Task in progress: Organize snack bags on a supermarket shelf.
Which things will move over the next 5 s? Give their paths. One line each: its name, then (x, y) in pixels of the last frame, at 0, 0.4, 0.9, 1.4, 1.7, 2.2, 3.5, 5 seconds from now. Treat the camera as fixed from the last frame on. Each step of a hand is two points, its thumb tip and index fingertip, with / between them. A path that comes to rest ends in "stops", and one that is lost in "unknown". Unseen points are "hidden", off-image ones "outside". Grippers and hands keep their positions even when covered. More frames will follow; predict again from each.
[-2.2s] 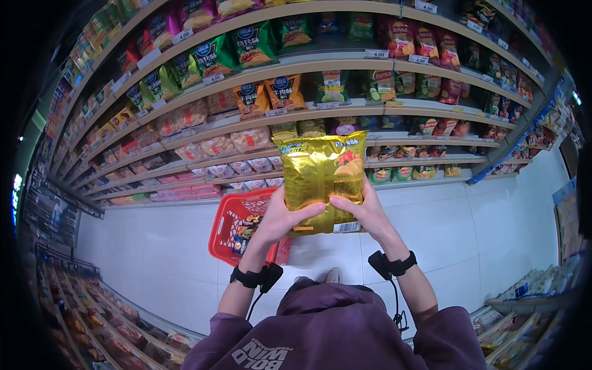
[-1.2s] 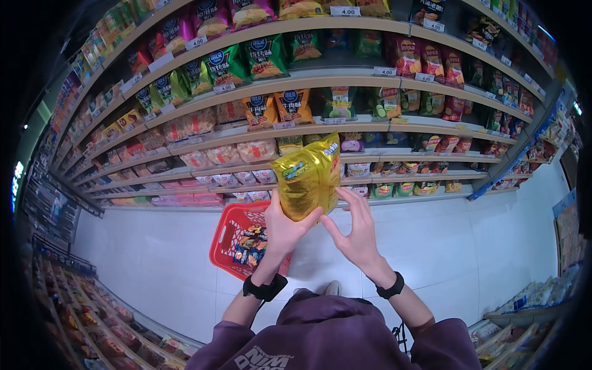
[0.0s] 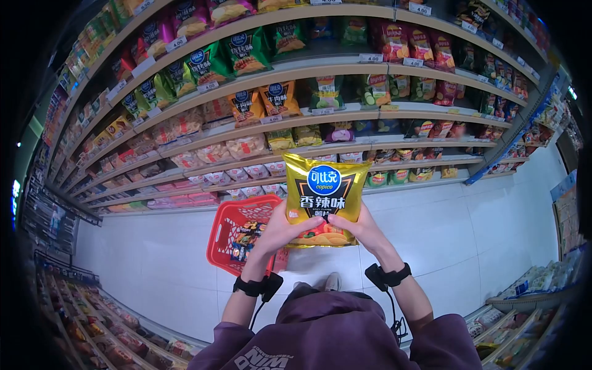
yellow Copico chip bag: (324, 201) (329, 201) (334, 187) (342, 125) (333, 110) (334, 108) (363, 101) outside
left hand: (319, 220)/(314, 199) (323, 220)/(316, 195) (335, 198)/(328, 182) (339, 133)/(335, 126) (329, 111)/(328, 113) (331, 108)/(327, 111) (364, 103)/(357, 104) outside
right hand: (330, 219)/(333, 193) (332, 220)/(340, 189) (340, 202)/(347, 174) (342, 135)/(350, 119) (333, 118)/(341, 105) (337, 113)/(339, 104) (369, 108)/(367, 98) outside

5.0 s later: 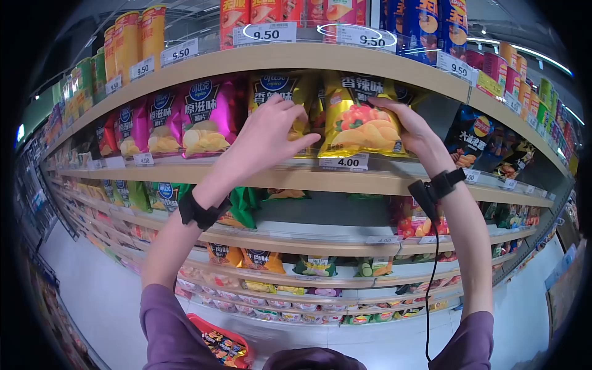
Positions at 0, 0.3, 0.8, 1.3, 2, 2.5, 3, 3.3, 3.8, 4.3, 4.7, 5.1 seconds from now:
yellow Copico chip bag: (361, 116) (363, 113) (350, 115) (347, 115) (347, 114) (343, 116) stops
yellow Copico chip bag: (405, 95) (405, 95) (405, 95) (405, 95) (405, 95) (405, 95) (400, 119) (396, 118) stops
yellow Copico chip bag: (278, 106) (276, 105) (280, 117) (277, 115) (264, 111) stops
left hand: (312, 138)/(300, 125) (328, 146)/(312, 134) (275, 148)/(298, 82) (285, 147)/(295, 79) (335, 144)/(356, 94) (345, 141)/(356, 86) (346, 144)/(356, 86) unknown
right hand: (375, 98)/(367, 102) (371, 95)/(363, 100) (360, 111)/(356, 110) (356, 124)/(370, 101) (351, 133)/(384, 82) (356, 140)/(370, 87) (399, 120)/(420, 102) (399, 119)/(410, 102) (405, 120)/(414, 110) (390, 153)/(395, 124) (320, 304)/(312, 303) outside/(291, 365)

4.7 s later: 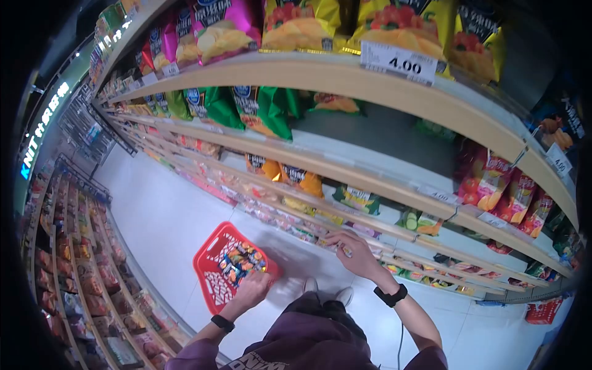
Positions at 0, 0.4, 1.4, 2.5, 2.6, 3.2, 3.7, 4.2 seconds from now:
yellow Copico chip bag: hidden (253, 269) (256, 271) (238, 282) (233, 279) (210, 257) (293, 262) (344, 252)
left hand: (267, 286)/(269, 277) (237, 312)/(229, 306) (247, 285)/(246, 289) (231, 280)/(232, 282) (225, 277)/(226, 279) (200, 262)/(203, 266) (271, 316)/(272, 313) (270, 320)/(285, 282)
right hand: (340, 248)/(331, 244) (301, 312)/(295, 301) (231, 310)/(230, 306) (228, 306)/(227, 304) (227, 304)/(227, 305) (225, 294)/(224, 293) (306, 281)/(284, 270) (322, 335)/(365, 286)

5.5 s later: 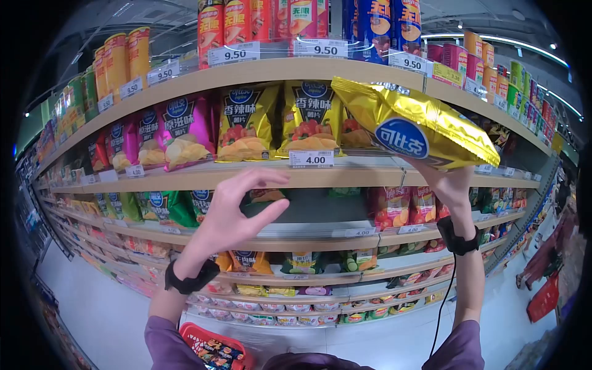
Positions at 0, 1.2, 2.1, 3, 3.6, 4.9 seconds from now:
yellow Copico chip bag: (311, 117) (311, 117) (311, 117) (313, 124) (307, 119) (299, 121)
yellow Copico chip bag: (414, 125) (403, 131) (371, 120) (366, 125) (365, 118) (356, 119)
left hand: (283, 205)/(283, 184) (344, 133)/(348, 124) (349, 125)/(336, 118) (313, 141)/(330, 89) (307, 143)/(321, 92) (226, 146)/(246, 95)
right hand: (406, 161)/(423, 122) (414, 145)/(432, 110) (388, 94)/(376, 102) (390, 99)/(380, 106) (378, 141)/(379, 98) (364, 146)/(351, 97)

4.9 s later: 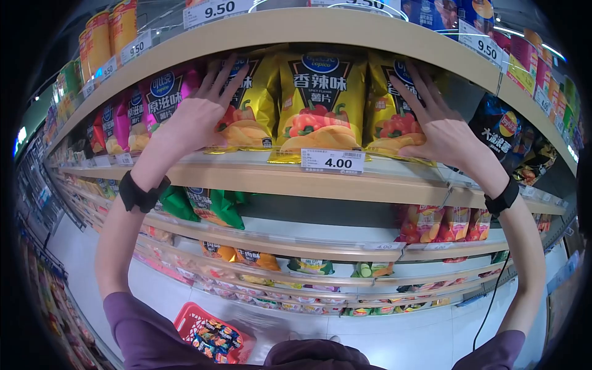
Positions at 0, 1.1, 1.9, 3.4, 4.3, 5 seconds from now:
yellow Copico chip bag: (319, 104) (315, 100) (314, 101) (315, 100) (312, 99) (330, 96)
yellow Copico chip bag: (242, 104) (235, 102) (243, 99) (235, 100) (239, 98) (236, 87)
left hand: (220, 132)/(245, 65) (275, 141)/(279, 51) (224, 138)/(242, 56) (275, 143)/(285, 53) (229, 137)/(249, 59) (335, 139)/(364, 75)
right hand: (405, 147)/(396, 78) (350, 139)/(330, 71) (339, 141)/(303, 90) (361, 137)/(338, 85) (312, 142)/(284, 106) (429, 111)/(453, 88)

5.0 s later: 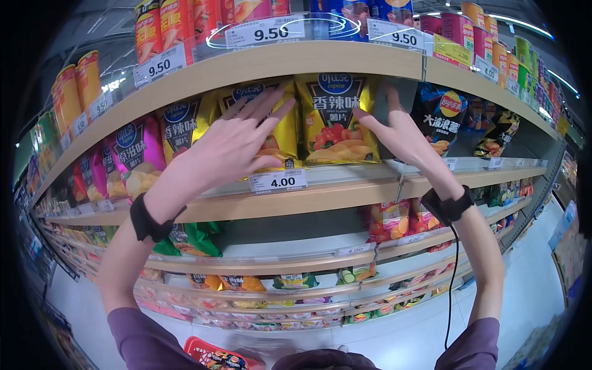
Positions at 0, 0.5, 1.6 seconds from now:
left hand: (274, 161)/(287, 99) (257, 165)/(297, 94) (220, 163)/(194, 113)
right hand: (358, 115)/(385, 85) (344, 112)/(366, 73) (367, 78)/(357, 89)

